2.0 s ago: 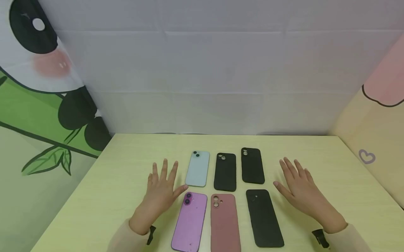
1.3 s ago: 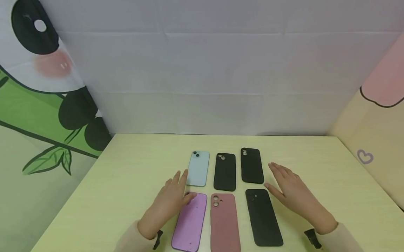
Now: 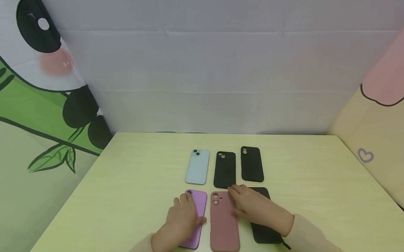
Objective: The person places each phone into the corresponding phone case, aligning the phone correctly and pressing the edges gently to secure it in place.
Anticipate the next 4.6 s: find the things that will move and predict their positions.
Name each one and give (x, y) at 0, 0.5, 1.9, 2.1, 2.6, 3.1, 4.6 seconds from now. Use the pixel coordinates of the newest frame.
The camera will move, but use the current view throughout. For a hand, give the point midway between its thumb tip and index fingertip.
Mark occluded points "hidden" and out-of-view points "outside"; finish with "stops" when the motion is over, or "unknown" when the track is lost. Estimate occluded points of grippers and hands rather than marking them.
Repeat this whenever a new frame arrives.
purple phone: (196, 216) (198, 213) (194, 218) (192, 217) (191, 216) (191, 216) (210, 189)
pink phone case: (224, 221) (224, 221) (227, 222) (227, 222) (228, 221) (227, 222) (238, 199)
left hand: (191, 206) (192, 207) (187, 203) (185, 202) (183, 204) (183, 200) (191, 181)
right hand: (224, 199) (222, 206) (224, 200) (224, 199) (226, 199) (226, 199) (239, 179)

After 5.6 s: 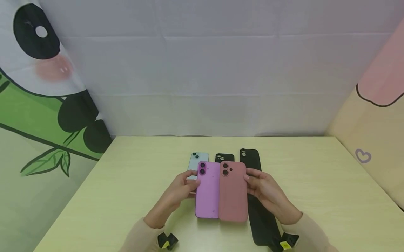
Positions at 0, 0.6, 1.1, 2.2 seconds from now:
purple phone: (208, 190) (210, 189) (214, 182) (213, 185)
pink phone case: (234, 192) (231, 192) (233, 183) (227, 184)
left hand: (195, 178) (198, 176) (204, 171) (208, 172)
right hand: (238, 172) (235, 173) (236, 165) (230, 166)

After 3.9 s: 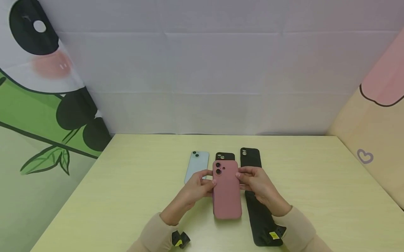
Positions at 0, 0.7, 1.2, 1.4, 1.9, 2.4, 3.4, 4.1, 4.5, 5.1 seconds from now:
pink phone case: (227, 190) (225, 189) (224, 189) (223, 190) (224, 190) (228, 180) (226, 176) (224, 181) (225, 185) (227, 185)
left hand: (212, 177) (211, 176) (210, 175) (210, 175) (211, 175) (210, 180) (201, 176) (198, 175) (198, 177) (202, 175)
right hand: (231, 172) (231, 173) (229, 169) (229, 167) (232, 168) (239, 163) (241, 166) (234, 165) (234, 167) (237, 166)

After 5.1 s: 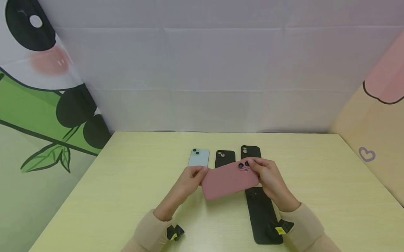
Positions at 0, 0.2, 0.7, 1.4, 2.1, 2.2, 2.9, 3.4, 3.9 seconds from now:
pink phone case: (230, 178) (233, 176) (233, 176) (230, 176) (230, 174) (230, 173) (231, 170) (233, 180) (227, 167)
left hand: (204, 170) (205, 168) (205, 167) (201, 167) (201, 168) (201, 168) (206, 174) (213, 190) (212, 181)
right hand: (239, 160) (243, 158) (244, 158) (242, 159) (240, 155) (241, 155) (244, 159) (243, 159) (232, 170)

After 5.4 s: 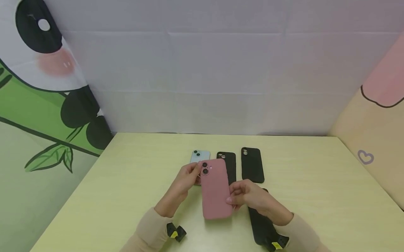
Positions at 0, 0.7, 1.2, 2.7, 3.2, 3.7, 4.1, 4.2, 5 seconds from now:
pink phone case: (215, 189) (204, 202) (200, 210) (199, 223) stops
left hand: (199, 166) (193, 179) (190, 186) (189, 197) (188, 197) (190, 186) (189, 171) (188, 167) (194, 166)
right hand: (220, 199) (218, 196) (224, 183) (207, 203) (207, 202) (211, 189) (216, 172) (217, 169) (219, 163)

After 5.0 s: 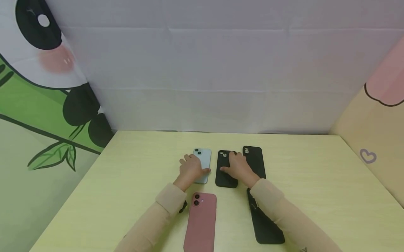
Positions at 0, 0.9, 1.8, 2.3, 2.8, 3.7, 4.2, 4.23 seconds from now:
black phone case: (225, 168) (227, 166) (228, 165) (227, 166) (227, 167) (231, 160) stops
left hand: (195, 165) (200, 163) (198, 165) (190, 162) (187, 159) (191, 157) (195, 153) (195, 153)
right hand: (220, 161) (219, 162) (223, 157) (228, 159) (229, 155) (236, 151) stops

